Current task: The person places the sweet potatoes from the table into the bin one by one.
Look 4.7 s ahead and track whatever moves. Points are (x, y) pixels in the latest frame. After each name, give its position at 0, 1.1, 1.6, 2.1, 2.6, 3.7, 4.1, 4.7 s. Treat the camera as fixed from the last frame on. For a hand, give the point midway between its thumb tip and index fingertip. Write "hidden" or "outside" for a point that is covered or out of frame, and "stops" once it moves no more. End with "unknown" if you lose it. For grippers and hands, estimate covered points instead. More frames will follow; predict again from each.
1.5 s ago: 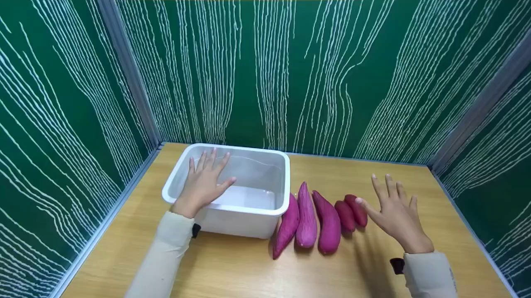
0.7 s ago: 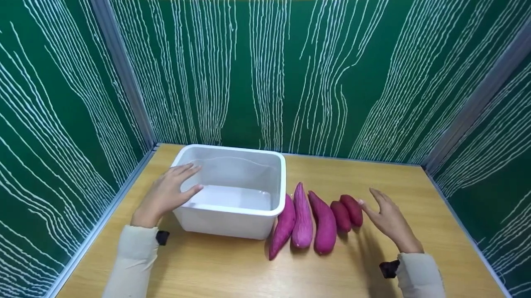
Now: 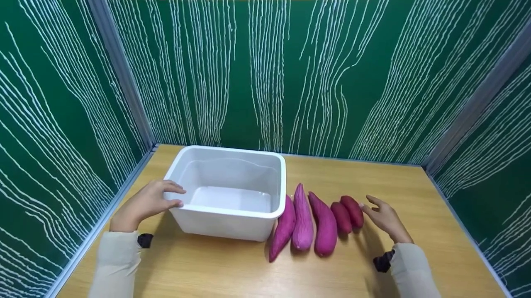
small red sweet potato: (353, 211) (352, 210) (352, 210) (355, 210) (355, 211) (358, 208) (362, 207) (364, 205)
right hand: (373, 197) (367, 206) (368, 208) (369, 209) (370, 210) (373, 206) (376, 204) (380, 202)

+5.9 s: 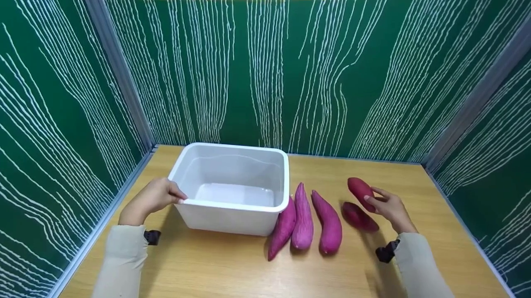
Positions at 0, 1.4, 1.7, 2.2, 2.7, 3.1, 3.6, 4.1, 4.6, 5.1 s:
small red sweet potato: (363, 195) (329, 171) (323, 166) (309, 159) (295, 155) (284, 155) (271, 154) (267, 156) (265, 157) (262, 159)
right hand: (378, 191) (345, 168) (338, 163) (324, 156) (310, 152) (300, 151) (287, 151) (282, 152) (280, 153) (278, 155)

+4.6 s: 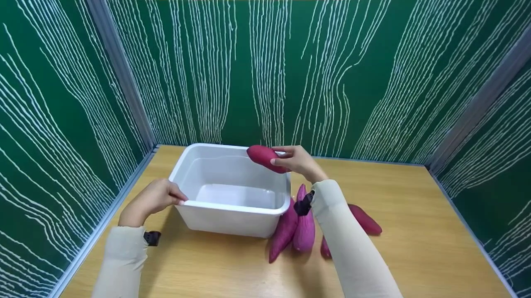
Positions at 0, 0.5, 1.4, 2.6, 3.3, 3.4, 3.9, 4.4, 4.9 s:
small red sweet potato: (267, 159) (264, 160) (265, 158) (248, 189) stops
right hand: (282, 154) (280, 156) (280, 156) (285, 154) (301, 161) (305, 163) (325, 175) (353, 186) (371, 197)

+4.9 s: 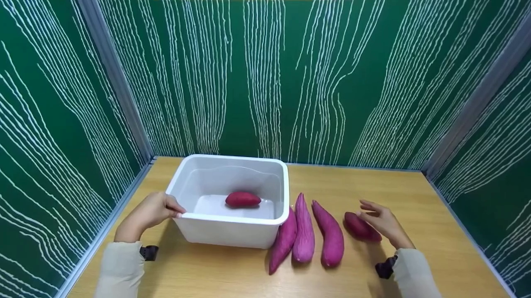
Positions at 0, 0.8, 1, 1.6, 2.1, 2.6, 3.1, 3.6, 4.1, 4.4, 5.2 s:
small dark red sweet potato: (361, 228) (361, 228) (360, 227) (360, 227) (360, 227) (361, 227) (361, 227) (361, 227) (357, 222) (355, 220) (349, 204)
right hand: (369, 205) (374, 221) (373, 222) (372, 223) (372, 223) (372, 223) (372, 223) (372, 222) (367, 216) (365, 214) (359, 199)

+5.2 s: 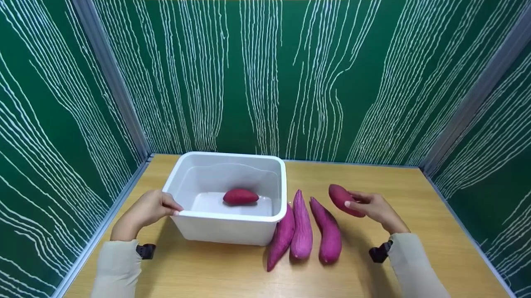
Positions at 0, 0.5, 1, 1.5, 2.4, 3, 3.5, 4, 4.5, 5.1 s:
small dark red sweet potato: (346, 201) (338, 190) (330, 182) (317, 174) (293, 168) (283, 167) (275, 166) (272, 167) (266, 167) (263, 166)
right hand: (357, 195) (350, 185) (343, 178) (328, 169) (304, 163) (293, 163) (286, 163) (283, 164) (277, 163) (275, 163)

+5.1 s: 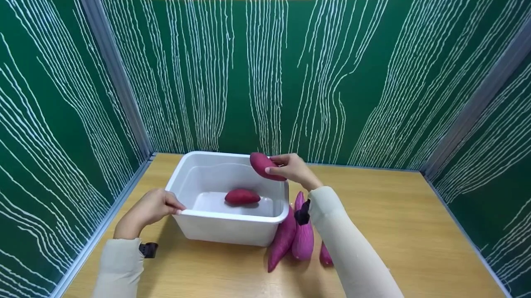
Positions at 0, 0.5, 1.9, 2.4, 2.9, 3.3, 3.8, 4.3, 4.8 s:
small dark red sweet potato: (266, 166) (264, 211) stops
right hand: (277, 164) (280, 164) (298, 167) (315, 177) (329, 192) (338, 202) (342, 210) (342, 222) (343, 226)

